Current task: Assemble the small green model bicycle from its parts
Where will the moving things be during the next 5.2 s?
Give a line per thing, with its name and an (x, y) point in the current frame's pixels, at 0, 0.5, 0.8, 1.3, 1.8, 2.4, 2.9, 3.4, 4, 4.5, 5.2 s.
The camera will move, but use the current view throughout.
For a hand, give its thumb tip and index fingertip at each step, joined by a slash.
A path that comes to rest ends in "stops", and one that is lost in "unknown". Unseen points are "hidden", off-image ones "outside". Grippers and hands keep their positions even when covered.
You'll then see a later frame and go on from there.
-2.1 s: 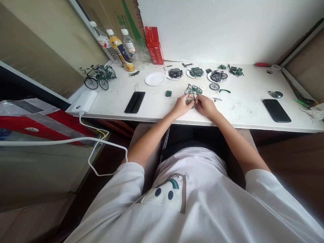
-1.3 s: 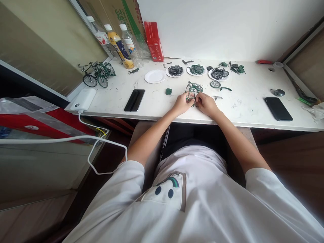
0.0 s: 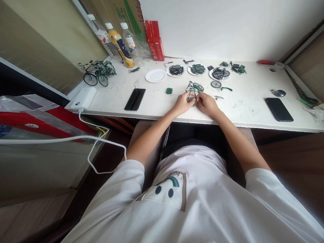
right hand: (199, 103)/(198, 101) (197, 104)/(198, 102) (197, 103)/(198, 102) (197, 103)/(198, 102) (196, 102)/(198, 101) (197, 100)/(198, 98) (199, 97)/(199, 97) (199, 96)/(199, 97) (201, 97)/(199, 97) (200, 96)/(200, 97) (202, 94)/(203, 96)

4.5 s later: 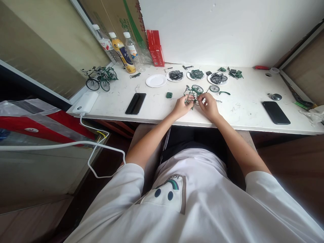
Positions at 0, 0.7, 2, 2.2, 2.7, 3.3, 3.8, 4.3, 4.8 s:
thin mini screwdriver: (206, 93) (204, 97) (206, 93) (206, 93) (198, 103) (199, 103) (200, 96) (202, 97) (201, 99)
left hand: (194, 102)/(194, 99) (194, 101)/(192, 97) (198, 106)/(194, 97) (197, 101)/(193, 97) (195, 99)/(194, 99) (196, 99)/(195, 100) (192, 94)/(191, 97) stops
right hand: (199, 100)/(199, 101) (201, 98)/(201, 100) (198, 101)/(199, 102) (197, 101)/(199, 102) (191, 107)/(195, 108) (192, 105)/(195, 107) (201, 97)/(196, 93) (199, 97)/(197, 97) (196, 100)/(195, 100)

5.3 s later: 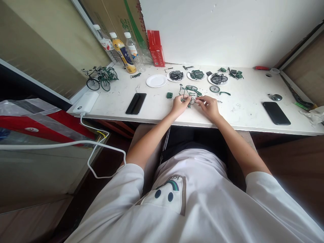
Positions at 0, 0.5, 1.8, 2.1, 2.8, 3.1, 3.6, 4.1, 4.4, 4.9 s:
left hand: (193, 96)/(191, 98) (194, 100)/(193, 99) stops
right hand: (196, 100)/(195, 100) (196, 99)/(199, 103) (195, 102)/(198, 101) (196, 100)/(199, 104) (196, 102)/(198, 102) (196, 101)/(199, 102) (198, 99)/(201, 105) (198, 98)/(200, 104) (198, 98)/(200, 104) (196, 101)/(198, 102)

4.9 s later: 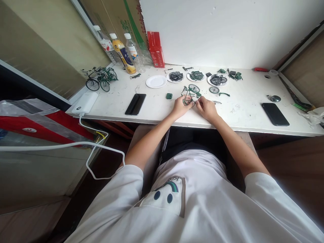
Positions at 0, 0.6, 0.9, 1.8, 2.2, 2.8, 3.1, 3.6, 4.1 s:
thin mini screwdriver: (196, 102) (196, 102) (196, 102) (196, 103) (196, 103) (198, 101) (198, 101) (200, 100) (206, 99)
left hand: (193, 103)/(192, 99) (193, 103)/(192, 99) (194, 103)/(192, 99) (193, 103)/(192, 99) (193, 103)/(192, 99) (193, 102)/(192, 99) (192, 102)/(192, 99) (192, 101)/(191, 99) (193, 96)/(191, 96)
right hand: (196, 102)/(197, 103) (197, 101)/(198, 104) (197, 101)/(198, 104) (196, 103)/(197, 104) (196, 102)/(198, 105) (197, 100)/(199, 106) (197, 99)/(199, 105) (198, 99)/(199, 105) (212, 89)/(212, 93)

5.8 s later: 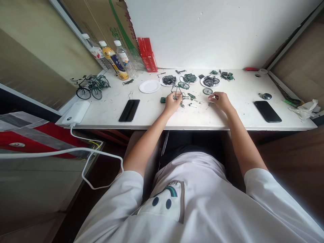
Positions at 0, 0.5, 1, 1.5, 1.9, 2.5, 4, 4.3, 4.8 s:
partly assembled green model bicycle: (180, 92) (180, 92) (177, 90) (178, 91) (179, 91) (184, 93) (186, 94) stops
thin mini screwdriver: (198, 102) (198, 102) (192, 106) (187, 109) (187, 106) (194, 99) stops
left hand: (182, 96)/(182, 96) (181, 96)/(181, 95) (180, 94)/(180, 94) (181, 95)/(181, 94) (181, 95)/(181, 95) (186, 98)/(184, 97) (190, 100)/(187, 98) stops
right hand: (209, 99)/(209, 99) (205, 99)/(207, 100) (184, 110)/(182, 104) (186, 110)/(183, 107) (188, 108)/(185, 106) (190, 97)/(192, 98) (188, 100)/(189, 101) (188, 99)/(189, 101) (190, 97)/(190, 101)

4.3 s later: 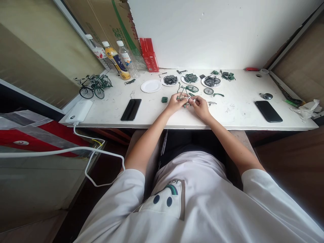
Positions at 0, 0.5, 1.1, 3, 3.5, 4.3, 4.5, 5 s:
partly assembled green model bicycle: (187, 94) (187, 94) (187, 93) (186, 91) (186, 91) (183, 88) stops
left hand: (191, 99)/(188, 97) (190, 99)/(188, 97) (189, 95)/(187, 98) (188, 96)/(189, 97) (188, 96)/(188, 95) (186, 94)/(186, 93) stops
right hand: (189, 99)/(190, 101) (191, 97)/(191, 101) (191, 97)/(191, 102) (190, 101)/(189, 100) (191, 102)/(188, 100) (197, 102)/(194, 99) (197, 101)/(195, 98) (191, 96)/(195, 98)

